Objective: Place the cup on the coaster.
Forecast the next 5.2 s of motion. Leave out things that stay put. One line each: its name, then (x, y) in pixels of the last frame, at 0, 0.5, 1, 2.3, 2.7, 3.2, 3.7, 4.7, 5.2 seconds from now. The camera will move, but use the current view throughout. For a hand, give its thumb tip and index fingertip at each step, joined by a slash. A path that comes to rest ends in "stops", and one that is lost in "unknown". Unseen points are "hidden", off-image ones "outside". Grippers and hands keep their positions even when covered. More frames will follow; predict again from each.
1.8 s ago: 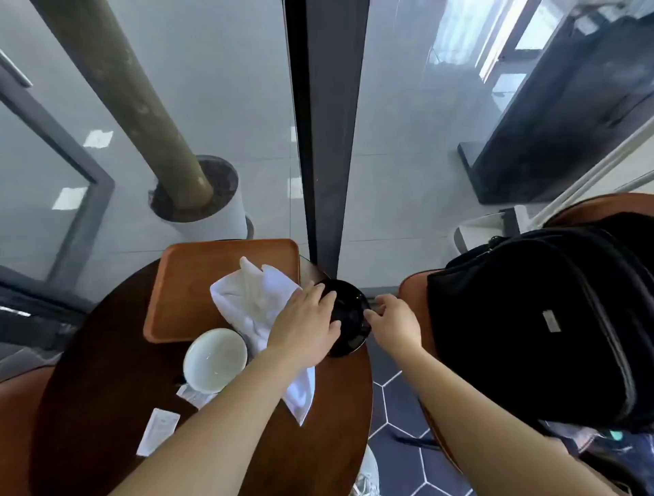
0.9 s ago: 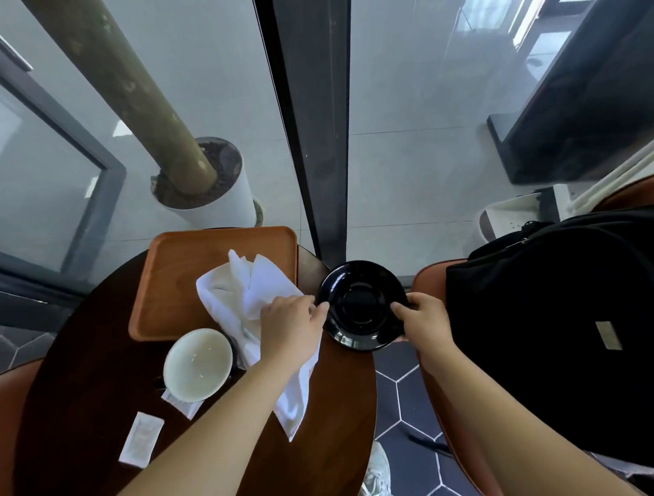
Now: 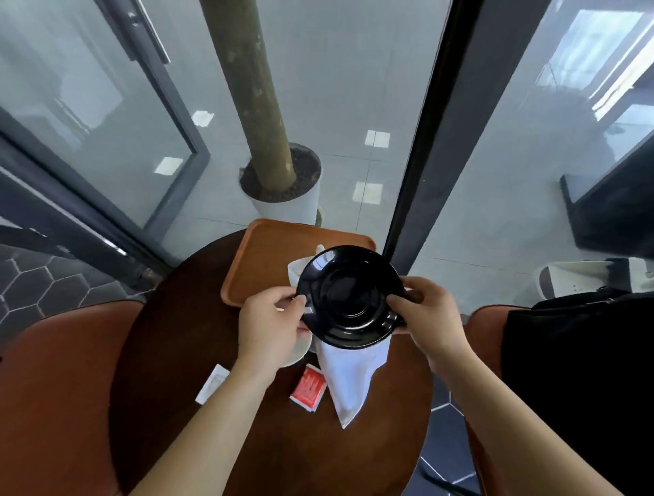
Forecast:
black saucer: (350, 297) (229, 318) (174, 330) (179, 336) (179, 335) (172, 335) stops
cup with white interior: (298, 350) (298, 350) (298, 350) (298, 350) (298, 350) (298, 350) (298, 350) (280, 338) (281, 340)
left hand: (299, 298)/(306, 293) (178, 336)/(177, 328) (133, 355)/(136, 352) (146, 365)/(149, 360) (145, 364)/(148, 361) (135, 362)/(123, 353) (217, 354)/(212, 336) (246, 347)/(250, 337) (250, 356)/(250, 354)
right hand: (392, 302)/(381, 285) (268, 309)/(261, 303) (214, 306)/(209, 310) (214, 308)/(205, 308) (213, 307)/(206, 305) (208, 305)/(207, 298) (268, 312)/(264, 304) (307, 332)/(306, 332) (312, 331)/(304, 332)

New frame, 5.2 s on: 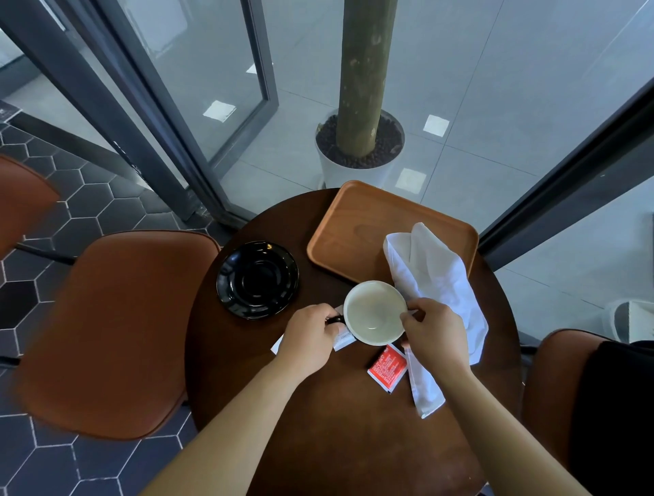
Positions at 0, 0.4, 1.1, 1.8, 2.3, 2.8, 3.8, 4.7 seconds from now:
cup with white interior: (375, 313) (369, 328) (295, 311) (244, 269) (247, 267) (249, 273) stops
left hand: (338, 321)/(336, 318) (336, 342)/(337, 338) (275, 344)/(276, 342) (243, 300)/(244, 305) (250, 301)/(247, 308) (254, 307)/(248, 315) (223, 316)/(232, 291) (235, 313)/(229, 300)
right hand: (411, 312)/(400, 311) (405, 320)/(393, 318) (330, 293)/(321, 299) (280, 252)/(268, 247) (280, 250)/(268, 245) (278, 253)/(271, 241) (298, 288)/(295, 282) (296, 289)/(294, 280)

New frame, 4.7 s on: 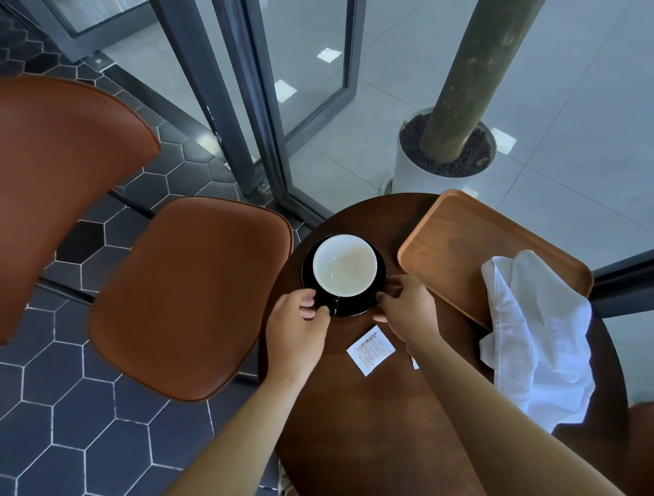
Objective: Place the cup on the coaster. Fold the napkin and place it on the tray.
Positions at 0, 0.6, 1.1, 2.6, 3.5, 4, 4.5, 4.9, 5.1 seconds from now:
white cloth napkin: (538, 335) (538, 335) (538, 335) (534, 407) (461, 443) (469, 437) (476, 428) (473, 424) (498, 432)
left hand: (323, 307)/(318, 291) (340, 310)/(331, 307) (365, 352)/(370, 338) (430, 346)/(443, 344) (359, 398)/(364, 396) (387, 353)/(380, 366) (379, 359)/(366, 331) (358, 430)/(358, 435) (349, 400)/(355, 412)
right hand: (384, 294)/(383, 284) (385, 298)/(384, 285) (453, 326)/(452, 313) outside/(649, 392) (582, 464)/(624, 438) (585, 369)/(595, 387) (630, 408)/(622, 399) (614, 452)/(615, 441) outside

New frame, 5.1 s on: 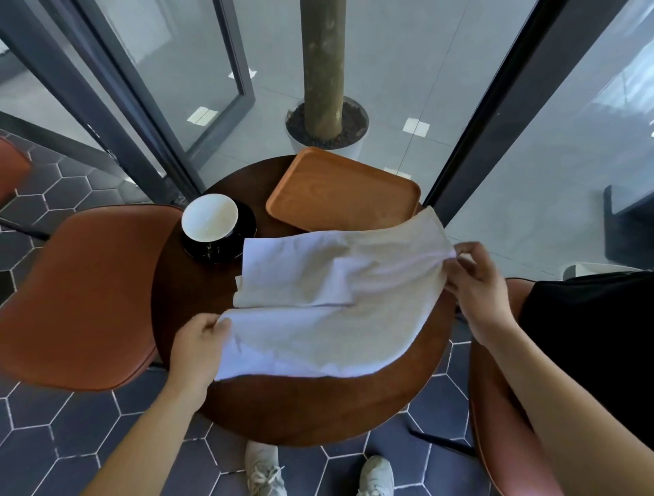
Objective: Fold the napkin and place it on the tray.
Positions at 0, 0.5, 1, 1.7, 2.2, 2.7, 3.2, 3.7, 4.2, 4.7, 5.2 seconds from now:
white cloth napkin: (337, 305) (339, 319) (340, 318) (344, 290) (344, 294) (342, 300) (347, 303) (343, 299) (343, 301) (348, 299) (347, 289)
left hand: (225, 320)/(229, 326) (226, 333)/(210, 321) (262, 252)/(269, 226) (255, 196)/(258, 191) (301, 294)/(284, 278) (304, 338)/(285, 303) (303, 339)/(284, 302) (243, 381)/(228, 361) (237, 381)/(233, 392) (229, 367)/(236, 356) (220, 370)/(232, 329)
right hand: (449, 260)/(448, 260) (426, 291)/(441, 291) (416, 236)/(432, 224) (424, 209)/(427, 204) (425, 267)/(428, 253) (434, 319)/(438, 306) (457, 324)/(457, 304) (443, 360)/(461, 332) (441, 372)/(450, 352) (481, 379)/(464, 349) (477, 320)/(474, 324)

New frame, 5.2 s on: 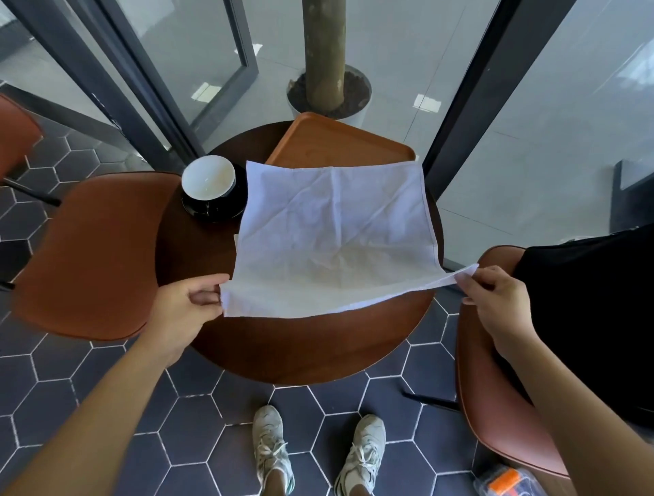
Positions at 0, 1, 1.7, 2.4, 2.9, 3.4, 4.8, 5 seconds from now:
white cloth napkin: (337, 245) (338, 220) (339, 212) (336, 209) (336, 209) (336, 203) (364, 182) (372, 181)
left hand: (218, 314)/(228, 277) (228, 187)/(237, 191) (243, 160)/(242, 162) (264, 241)/(260, 233) (253, 227)/(242, 227) (251, 217)/(250, 218) (369, 199)/(372, 186) (403, 195)/(404, 184)
right hand: (458, 273)/(455, 276) (447, 200)/(442, 202) (425, 166)/(428, 174) (394, 219)/(394, 209) (410, 230)/(411, 218) (410, 231)/(410, 224) (351, 143)/(349, 144) (379, 142)/(372, 139)

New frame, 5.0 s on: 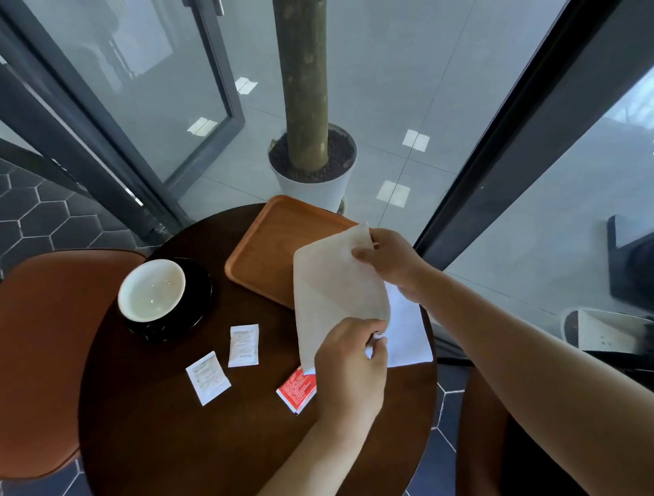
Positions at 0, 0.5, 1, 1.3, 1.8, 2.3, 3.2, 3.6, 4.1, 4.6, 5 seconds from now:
white cloth napkin: (347, 302) (365, 309) (370, 309) (370, 313) (369, 313) (365, 314) (296, 367) (276, 406) (283, 394) (292, 396) (284, 398)
left hand: (384, 335)/(385, 322) (417, 361)/(429, 351) (382, 351)/(382, 337) (332, 337)/(313, 321) (333, 330)/(331, 338) (328, 352)/(322, 325) (247, 400)/(245, 378) (211, 493)/(228, 441) (227, 437)/(235, 430) (241, 441)/(246, 430) (234, 420)/(237, 416)
right hand: (357, 248)/(349, 241) (398, 269)/(400, 262) (416, 280)/(417, 263) (419, 307)/(429, 296) (419, 341)/(429, 323) (405, 347)/(416, 326) (376, 385)/(361, 367) (361, 432)/(336, 413) (355, 409)/(350, 410) (355, 397)/(363, 407) (333, 375)/(352, 384)

